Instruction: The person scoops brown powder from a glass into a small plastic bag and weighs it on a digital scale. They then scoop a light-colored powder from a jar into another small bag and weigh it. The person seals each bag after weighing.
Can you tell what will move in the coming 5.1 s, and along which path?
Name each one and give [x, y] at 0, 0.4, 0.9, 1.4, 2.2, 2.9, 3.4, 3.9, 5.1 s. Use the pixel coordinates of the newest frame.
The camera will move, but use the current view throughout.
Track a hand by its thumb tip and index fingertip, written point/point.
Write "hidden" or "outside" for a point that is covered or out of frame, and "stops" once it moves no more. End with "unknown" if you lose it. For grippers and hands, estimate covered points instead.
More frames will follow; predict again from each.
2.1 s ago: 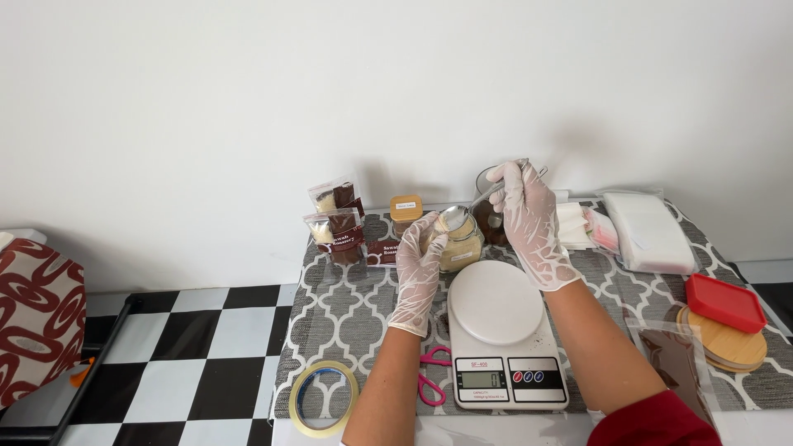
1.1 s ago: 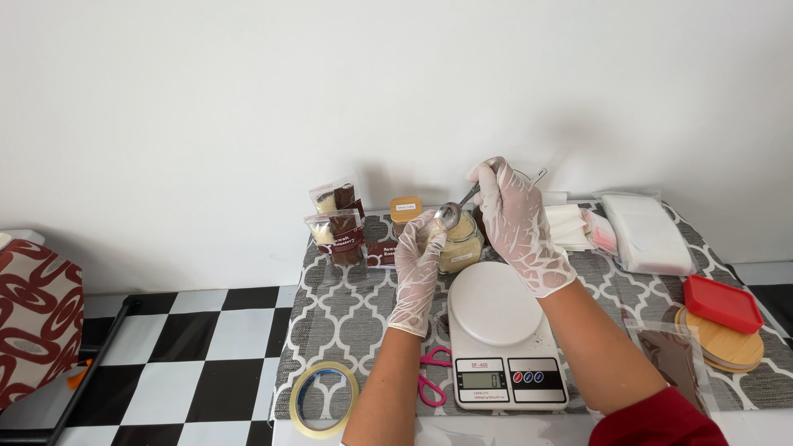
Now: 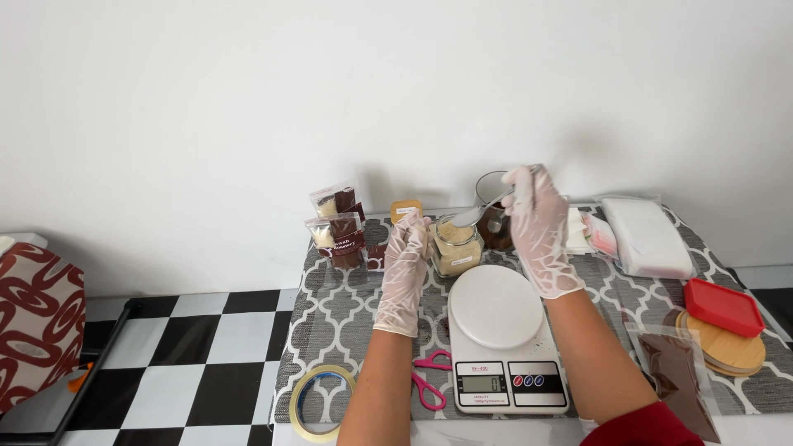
metal spoon: [488, 206] [474, 221] [477, 220] [491, 209] [488, 207] [471, 210] [480, 213] stops
small clear plastic bag: [420, 228] [417, 229] [417, 229] [428, 232] [437, 235] [434, 234] [421, 227] [418, 229] [437, 236]
left hand: [422, 223]/[419, 212] [420, 227]/[415, 213] [424, 227]/[416, 214] [435, 230]/[424, 215] [453, 240]/[442, 220] [446, 234]/[433, 214] [419, 222]/[420, 216] [431, 229]/[419, 212] [449, 240]/[438, 221]
right hand: [522, 164]/[504, 181] [494, 183]/[480, 200] [503, 185]/[488, 201] [530, 176]/[509, 189] [527, 171]/[508, 184] [493, 183]/[481, 192] [507, 176]/[493, 190] [517, 179]/[501, 193] [515, 172]/[497, 189]

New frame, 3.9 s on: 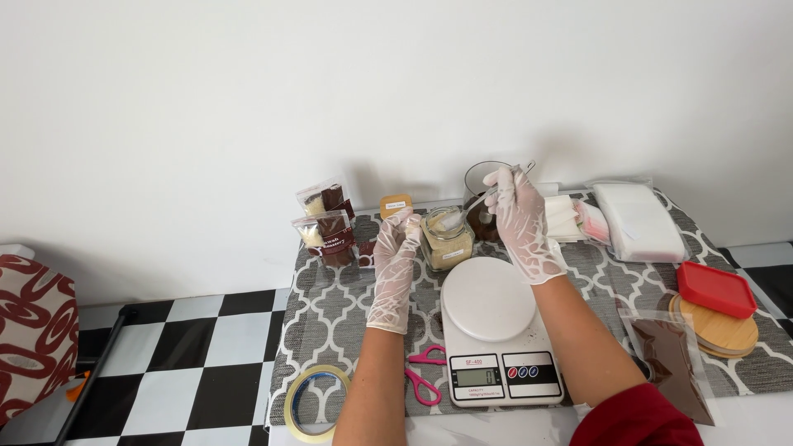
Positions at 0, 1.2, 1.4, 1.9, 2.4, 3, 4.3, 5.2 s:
metal spoon: [471, 206] [468, 202] [455, 209] [474, 194] [455, 215] [457, 200] stops
small clear plastic bag: [408, 224] [427, 231] [428, 231] [419, 228] [409, 225] [404, 226] [448, 261] [484, 281]
square glass jar of light powder: [447, 240] [447, 240] [447, 240] [447, 240] [447, 240] [443, 239] [439, 226] [439, 226]
left hand: [421, 224]/[408, 208] [440, 234]/[428, 215] [442, 235]/[428, 215] [430, 229]/[417, 209] [420, 223]/[408, 210] [414, 225]/[401, 209] [464, 258]/[446, 240] [490, 286]/[470, 264]
right hand: [505, 170]/[489, 185] [501, 163]/[484, 181] [476, 174]/[464, 189] [510, 161]/[492, 173] [463, 190]/[456, 200] [446, 254]/[459, 203] [530, 275]/[527, 263] [491, 285]/[491, 276]

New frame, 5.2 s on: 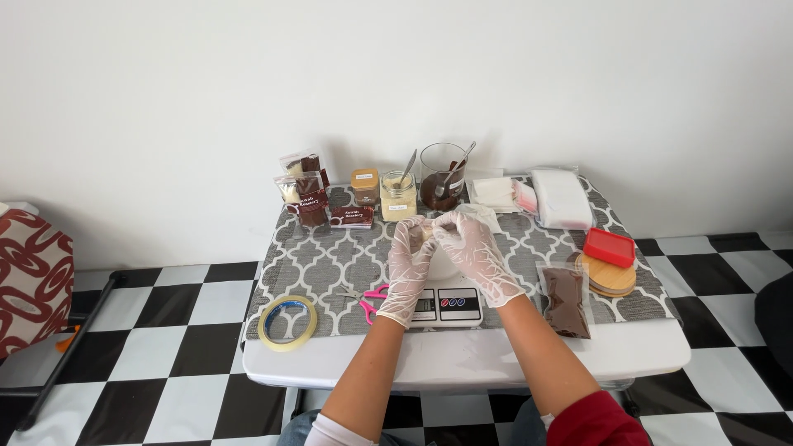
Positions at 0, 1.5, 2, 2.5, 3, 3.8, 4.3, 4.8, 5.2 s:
left hand: [434, 237]/[420, 219] [422, 230]/[426, 224] [422, 221]/[423, 216] [425, 224]/[426, 219] [424, 231]/[424, 226] [427, 228]/[428, 221] [422, 222]/[422, 216] [423, 225]/[421, 218] [426, 230]/[420, 219]
right hand: [432, 230]/[433, 224] [446, 212]/[445, 213] [437, 217]/[437, 213] [440, 220]/[442, 207] [439, 225]/[442, 206] [437, 223]/[438, 208] [431, 221]/[438, 201] [432, 231]/[439, 204] [429, 232]/[436, 204]

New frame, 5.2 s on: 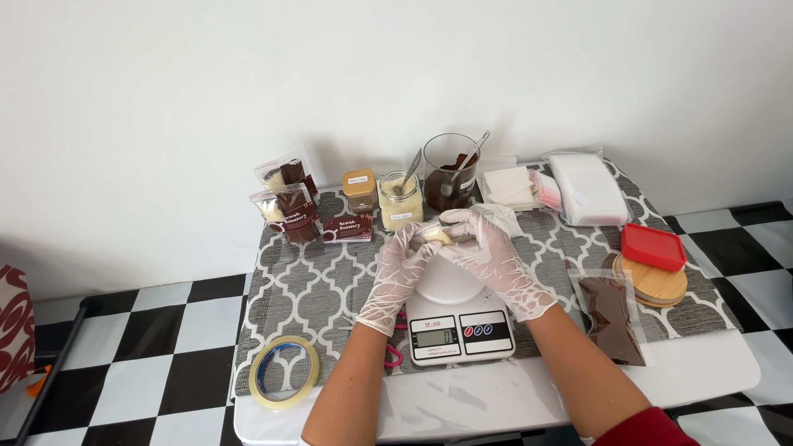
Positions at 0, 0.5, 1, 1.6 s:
small clear plastic bag: [435, 234] [438, 236] [463, 217] [523, 260]
left hand: [435, 245]/[426, 231] [437, 240]/[432, 226] [428, 228]/[431, 220] [408, 340]/[411, 312]
right hand: [440, 252]/[446, 216] [442, 245]/[445, 220] [471, 218]/[471, 203] [534, 260]/[534, 262]

